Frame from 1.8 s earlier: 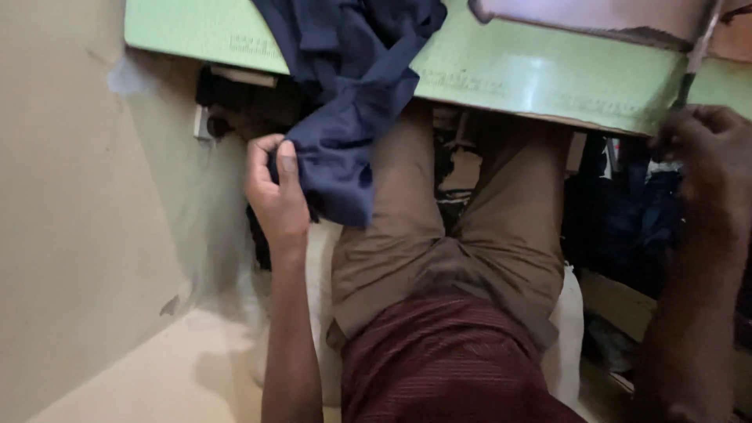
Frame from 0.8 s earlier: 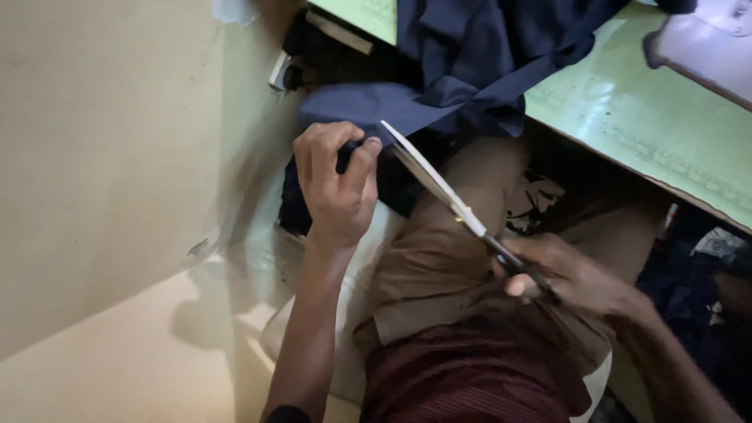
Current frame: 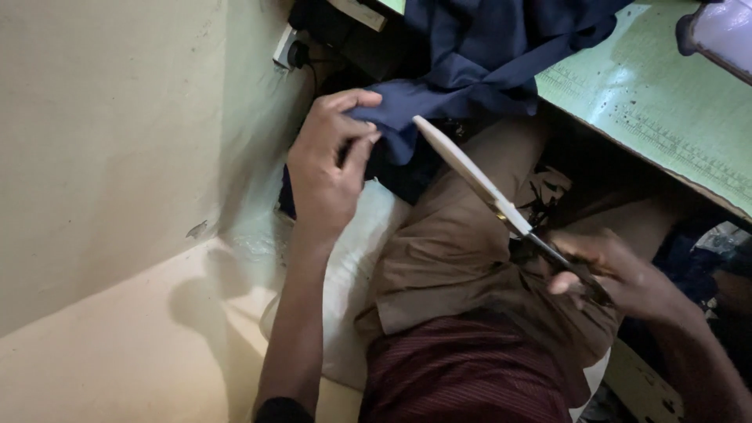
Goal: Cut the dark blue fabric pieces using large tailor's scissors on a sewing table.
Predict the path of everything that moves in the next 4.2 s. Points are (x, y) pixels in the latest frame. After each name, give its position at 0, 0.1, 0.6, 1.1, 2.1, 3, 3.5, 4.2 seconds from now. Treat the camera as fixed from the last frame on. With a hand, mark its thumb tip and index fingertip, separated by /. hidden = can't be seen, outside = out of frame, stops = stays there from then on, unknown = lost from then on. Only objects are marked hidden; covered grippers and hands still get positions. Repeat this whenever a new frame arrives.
large black-handled tailor's scissors: (510, 215) (529, 217) (524, 226) (493, 228) (502, 245) (483, 208) (493, 215) (515, 227)
bunch of dark blue fabric pieces: (476, 59) (482, 57) (479, 47) (473, 58) (482, 48) (428, 48) (436, 45) (480, 48)
left hand: (373, 127)/(370, 136) (369, 114)/(356, 116) (455, 129)/(430, 107) (418, 117)/(435, 115) (422, 105)/(421, 107) (374, 108)/(375, 135) (376, 110)/(376, 131) (444, 121)/(441, 108)
right hand: (546, 286)/(558, 289) (563, 290)/(566, 298) (544, 293)/(545, 307) (520, 292)/(496, 304) (532, 316)/(509, 329) (513, 283)/(510, 275) (520, 284)/(537, 290) (550, 293)/(515, 300)

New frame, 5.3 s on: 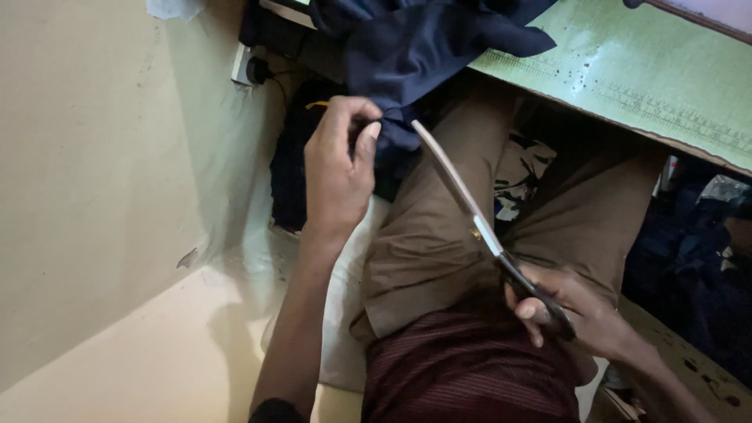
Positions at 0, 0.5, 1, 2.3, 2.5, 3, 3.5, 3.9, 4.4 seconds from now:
large black-handled tailor's scissors: (486, 235) (468, 203) (479, 196) (494, 229) (498, 229) (501, 232) outside outside (628, 187)
bunch of dark blue fabric pieces: (417, 49) (392, 47) (394, 48) (455, 31) (454, 34) (447, 40) outside (455, 18) outside
left hand: (371, 121)/(377, 117) (346, 125)/(360, 125) (343, 111)/(357, 121) (426, 111)/(424, 112) (429, 111)/(427, 122) (418, 116)/(425, 112) (443, 67)/(447, 56) (408, 167)/(403, 166) (421, 192)/(421, 189)
right hand: (518, 306)/(516, 316) (500, 270)/(491, 265) (514, 262)/(527, 263) (534, 301)/(499, 305) (537, 308)/(510, 310) (521, 304)/(530, 312) outside outside (616, 250)/(596, 262)

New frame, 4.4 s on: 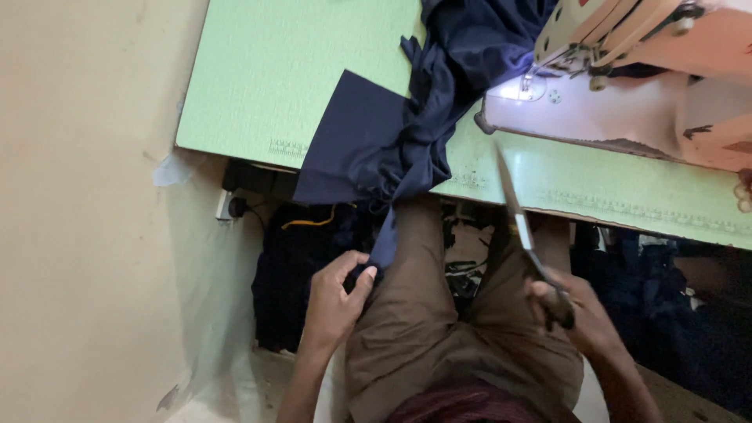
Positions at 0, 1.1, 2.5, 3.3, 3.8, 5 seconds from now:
large black-handled tailor's scissors: (524, 235) (420, 313) (463, 279) (427, 309) (433, 310) (423, 287)
bunch of dark blue fabric pieces: (399, 123) (372, 176) (376, 185) (364, 185) (365, 181) (357, 197)
left hand: (371, 267)/(373, 265) (315, 246)/(313, 242) (364, 244)/(344, 248) (345, 235)/(347, 243) (339, 233)/(340, 231) (297, 242)/(307, 257)
right hand: (532, 284)/(527, 299) (457, 368)/(460, 374) (501, 336)/(503, 343) (471, 370)/(457, 379) (469, 371)/(477, 379) (463, 342)/(473, 335)

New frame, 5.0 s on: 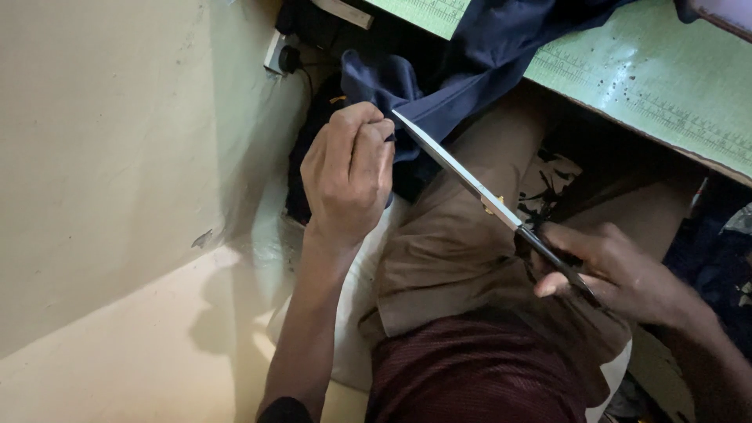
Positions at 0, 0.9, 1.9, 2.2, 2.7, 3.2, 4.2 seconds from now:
large black-handled tailor's scissors: (499, 210) (525, 235) (513, 240) (636, 235) outside (561, 233) (464, 234)
bunch of dark blue fabric pieces: (476, 65) (505, 50) (502, 51) (537, 32) outside (485, 41) (475, 68)
left hand: (372, 112)/(382, 136) (463, 114)/(463, 101) (447, 108)/(448, 112) (494, 87)/(494, 81) (379, 94)/(377, 94) (374, 167)/(372, 161) (350, 157)/(354, 174)
right hand: (532, 286)/(541, 279) (560, 313)/(525, 314) (529, 318)/(529, 322) (646, 311)/(602, 308) outside (582, 300)/(558, 301) (496, 315)/(508, 303)

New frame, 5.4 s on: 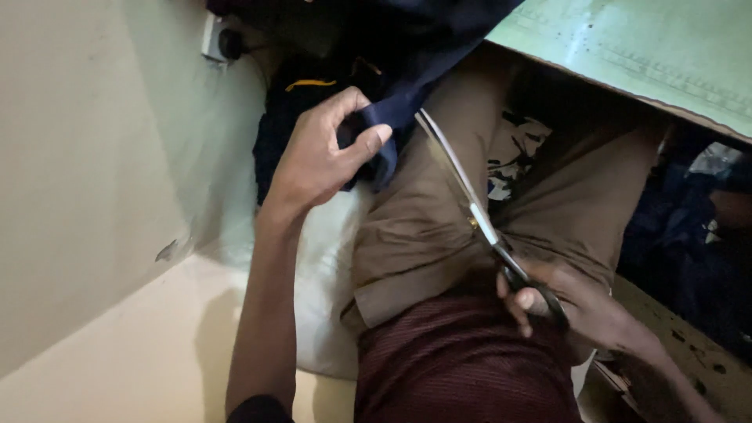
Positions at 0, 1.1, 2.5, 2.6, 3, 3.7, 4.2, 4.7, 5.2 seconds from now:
large black-handled tailor's scissors: (483, 224) (466, 232) (472, 203) (473, 200) (515, 212) (474, 233) (480, 230) (509, 223) (494, 224)
bunch of dark blue fabric pieces: (429, 47) (440, 34) (392, 47) (393, 46) (407, 43) (449, 35) (449, 31) (458, 28) (427, 41)
left hand: (385, 128)/(374, 135) (378, 121)/(380, 144) (324, 137)/(325, 161) (324, 134)/(325, 145) (396, 146)/(382, 122) (402, 121)/(396, 143) (408, 114)/(394, 141) (432, 101)/(432, 92) (382, 127)/(386, 129)
right hand: (514, 292)/(496, 303) (500, 311)/(497, 320) (522, 268)/(507, 268) (517, 271)/(512, 256) (542, 289)/(550, 292) (513, 313)/(490, 311) (500, 307)/(505, 308) (532, 297)/(513, 298) (534, 313)/(519, 293)

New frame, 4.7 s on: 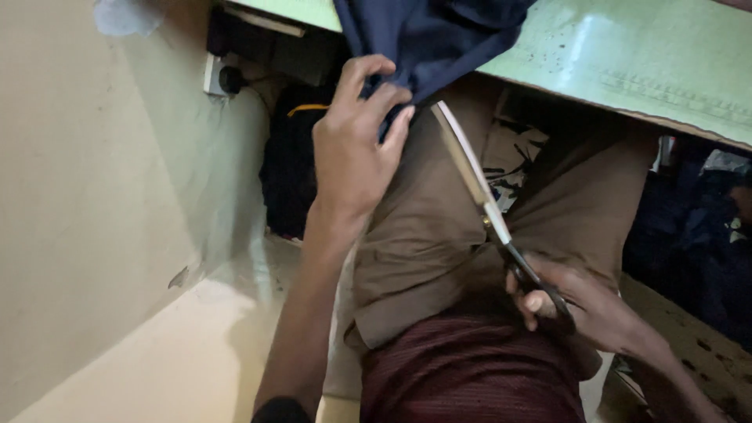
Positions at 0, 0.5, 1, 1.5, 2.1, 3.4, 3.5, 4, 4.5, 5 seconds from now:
large black-handled tailor's scissors: (497, 223) (479, 224) (483, 218) (603, 212) outside (453, 255) (455, 255) (483, 240) (442, 222) (448, 225)
bunch of dark blue fabric pieces: (423, 41) (389, 56) (390, 60) (411, 56) (381, 47) (402, 101) (401, 101) (413, 86) (362, 100) (352, 104)
left hand: (406, 110)/(405, 102) (357, 137)/(359, 139) (351, 136)/(359, 136) (376, 133)/(372, 116) (294, 88)/(297, 90) (348, 169)/(347, 180) (349, 170)/(345, 183) (386, 143)/(367, 140) (311, 173)/(323, 170) (300, 179)/(308, 192)
right hand: (522, 294)/(507, 297) (520, 309)/(509, 291) (522, 302)/(528, 286) (640, 297)/(610, 305) (738, 42)/(746, 56) (483, 333)/(494, 332) (485, 331)/(490, 328) (514, 311)/(509, 318) (488, 297)/(476, 272) (496, 301)/(495, 279)

